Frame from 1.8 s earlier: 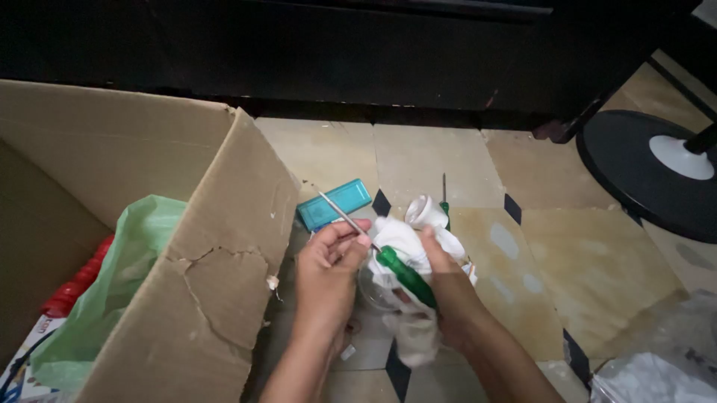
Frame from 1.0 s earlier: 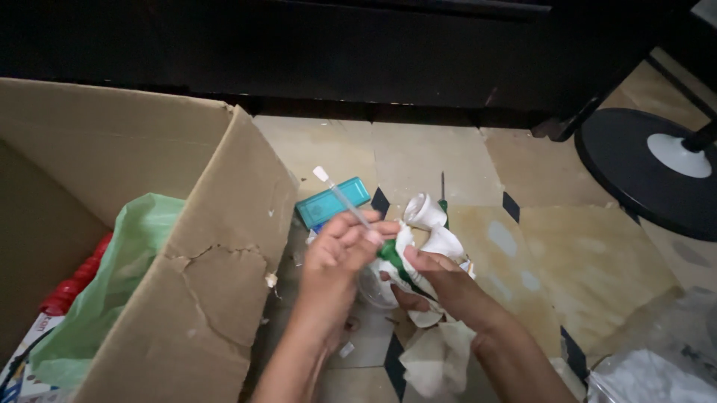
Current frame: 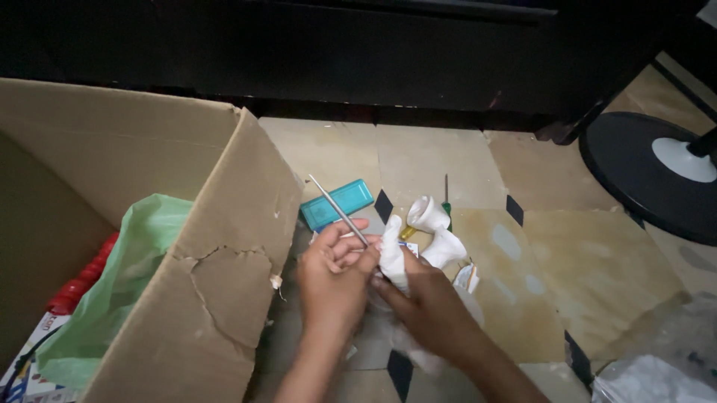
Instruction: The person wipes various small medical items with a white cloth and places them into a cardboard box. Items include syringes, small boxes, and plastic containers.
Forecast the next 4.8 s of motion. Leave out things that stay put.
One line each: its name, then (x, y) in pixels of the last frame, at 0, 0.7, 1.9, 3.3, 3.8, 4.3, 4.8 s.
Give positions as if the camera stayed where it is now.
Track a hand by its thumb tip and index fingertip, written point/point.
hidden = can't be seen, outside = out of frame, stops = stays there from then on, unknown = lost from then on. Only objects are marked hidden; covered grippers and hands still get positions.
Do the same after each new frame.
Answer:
large green-handled flathead screwdriver: (366, 243) (393, 239) (412, 175) (49, 190) hidden hidden hidden
white cloth: (394, 260) (433, 291) (412, 281) stops
left hand: (377, 244)/(367, 222) (399, 248)/(389, 227) (356, 115)/(326, 63) (85, 291)/(101, 308) (53, 259)/(68, 253) (38, 244)/(48, 223) (43, 255)/(23, 155)
right hand: (377, 283)/(379, 254) (451, 220)/(417, 236) (447, 227)/(451, 188) (11, 116)/(43, 109) (91, 219)/(109, 196) (96, 259)/(90, 209) (108, 235)/(67, 150)

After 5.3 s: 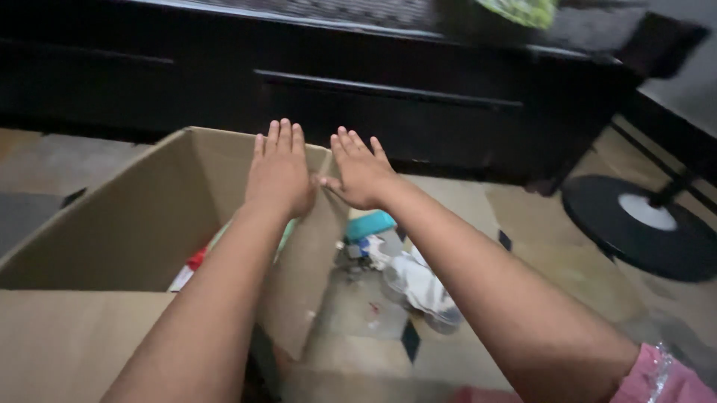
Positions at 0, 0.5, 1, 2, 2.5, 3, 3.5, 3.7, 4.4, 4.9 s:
white cloth: (423, 282) (423, 282) (459, 253) (507, 249) (493, 264) (448, 279) (457, 272) (469, 270) (457, 277) (436, 294)
small blue and white box: hidden hidden (427, 254) (426, 254) (428, 251) (438, 245) (456, 235) (472, 219) (448, 238) (425, 257)
left hand: (314, 175)/(294, 120) (402, 270)/(396, 232) (390, 304)/(374, 265) (416, 250)/(412, 248) (417, 254)/(420, 243) (435, 253)/(435, 233) (460, 240)/(447, 215) (465, 208)/(448, 191) (459, 223)/(444, 218) (431, 240)/(423, 237)
right hand: (324, 183)/(336, 136) (414, 276)/(411, 237) (474, 257)/(478, 244) (545, 233)/(539, 229) (520, 239)/(518, 230) (457, 246)/(455, 237) (482, 249)/(489, 244) (499, 247)/(505, 234) (481, 251)/(485, 238) (452, 268)/(449, 255)

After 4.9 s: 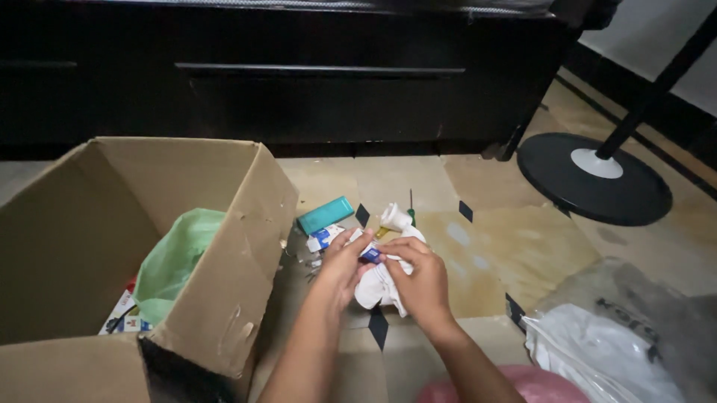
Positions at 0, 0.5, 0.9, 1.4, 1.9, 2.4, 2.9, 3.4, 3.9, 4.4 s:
white cloth: (380, 285) (372, 280) (368, 274) (372, 279) (374, 279) (384, 279) (395, 268) (393, 276) (392, 270) (387, 274)
small blue and white box: (366, 250) (360, 253) (359, 252) (361, 258) (364, 255) (369, 244) (379, 261) (379, 250) (356, 246) (359, 246)
left hand: (369, 232)/(366, 229) (360, 237)/(355, 234) (360, 238)/(356, 235) (361, 242)/(360, 241) (368, 243)/(363, 236) (376, 251)/(363, 233) (394, 284)/(389, 247) (392, 270)/(381, 232) (369, 258)/(342, 229) (374, 264)/(359, 227)
right hand: (385, 259)/(381, 247) (378, 258)/(373, 248) (373, 252)/(371, 246) (376, 258)/(372, 251) (375, 252)/(377, 245) (388, 250)/(390, 247) (387, 243)/(382, 223) (390, 244)/(380, 236) (396, 260)/(389, 241) (385, 265)/(377, 251)

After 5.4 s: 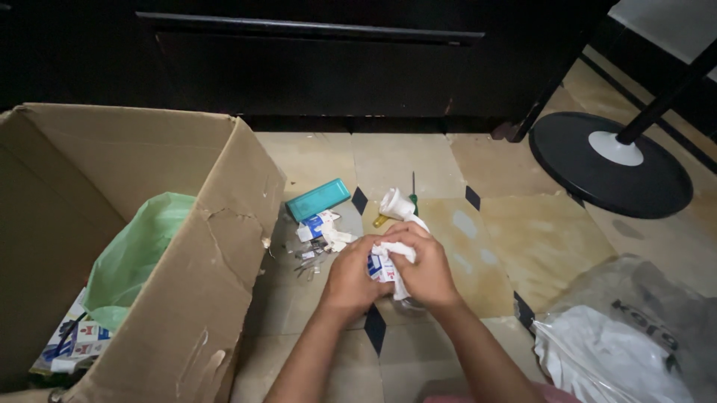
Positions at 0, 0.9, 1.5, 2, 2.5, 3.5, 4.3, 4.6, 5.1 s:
white cloth: (397, 264) (391, 266) (400, 262) (382, 271) (400, 283) (389, 280) (393, 284) (414, 256) (407, 262)
small blue and white box: (380, 266) (369, 255) (386, 265) (364, 249) (373, 251) (351, 244) (364, 250) (379, 256) (389, 267)
left hand: (391, 285)/(383, 240) (378, 275)/(372, 218) (393, 287)/(380, 225) (379, 272)/(363, 215) (393, 269)/(372, 227) (370, 261)/(342, 230) (384, 278)/(365, 237) (393, 283)/(375, 234) (394, 291)/(386, 247)
right hand: (390, 256)/(380, 242) (390, 260)/(382, 243) (398, 258)/(387, 243) (378, 267)/(375, 253) (390, 242)/(382, 241) (384, 264)/(377, 256) (393, 260)/(386, 250) (408, 240)/(404, 231) (401, 254)/(390, 240)

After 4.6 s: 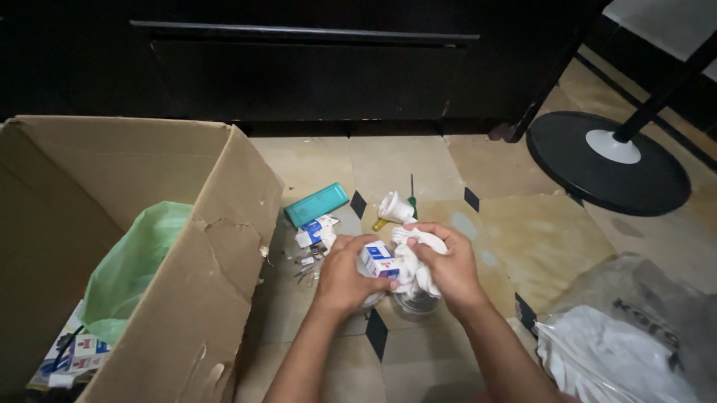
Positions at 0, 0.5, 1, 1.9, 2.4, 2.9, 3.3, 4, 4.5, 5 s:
white cloth: (416, 261) (408, 266) (400, 281) (413, 272) (395, 285) (396, 285) (401, 284) (401, 280) (406, 278) (418, 263)
small blue and white box: (380, 261) (390, 272) (386, 259) (393, 257) (370, 246) (365, 245) (368, 256) (369, 247) (377, 251) (385, 256)
left hand: (394, 288)/(375, 239) (396, 296)/(387, 251) (389, 277)/(372, 232) (399, 282)/(389, 242) (383, 266)/(363, 234) (379, 258)/(360, 226) (391, 277)/(366, 232) (386, 258)/(361, 222) (391, 272)/(372, 230) (394, 283)/(380, 236)
right hand: (409, 245)/(404, 235) (403, 259)/(391, 245) (397, 250)/(391, 241) (398, 246)/(390, 236) (393, 258)/(385, 247) (392, 262)/(383, 251) (397, 264)/(386, 251) (403, 249)/(391, 239) (399, 251)/(390, 244) (420, 238)/(417, 223)

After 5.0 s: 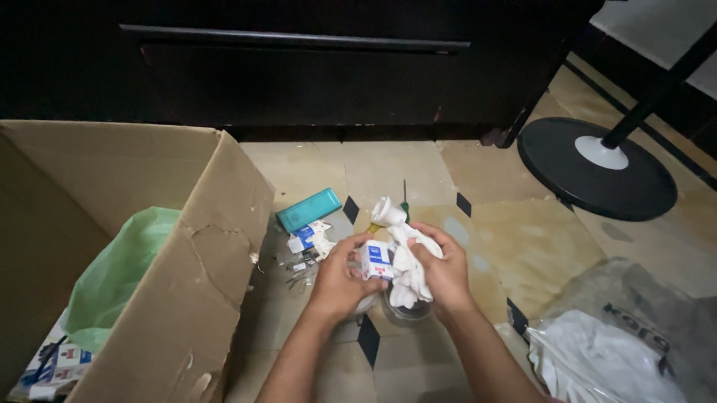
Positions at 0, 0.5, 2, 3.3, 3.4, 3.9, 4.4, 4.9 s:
white cloth: (410, 266) (404, 263) (394, 289) (404, 284) (406, 279) (395, 270) (387, 291) (370, 259)
small blue and white box: (378, 260) (385, 267) (367, 251) (379, 262) (381, 266) (373, 272) (351, 251) hidden
left hand: (386, 287)/(373, 239) (391, 292)/(382, 245) (377, 269)/(358, 234) (387, 289)/(379, 236) (387, 292)/(371, 235) (386, 294)/(371, 244) (371, 269)/(353, 230) (371, 280)/(354, 221)
right hand: (412, 242)/(410, 227) (397, 257)/(396, 239) (389, 263)/(385, 253) (395, 259)/(388, 251) (398, 258)/(390, 249) (394, 266)/(382, 255) (386, 269)/(376, 259) (381, 277)/(359, 257)

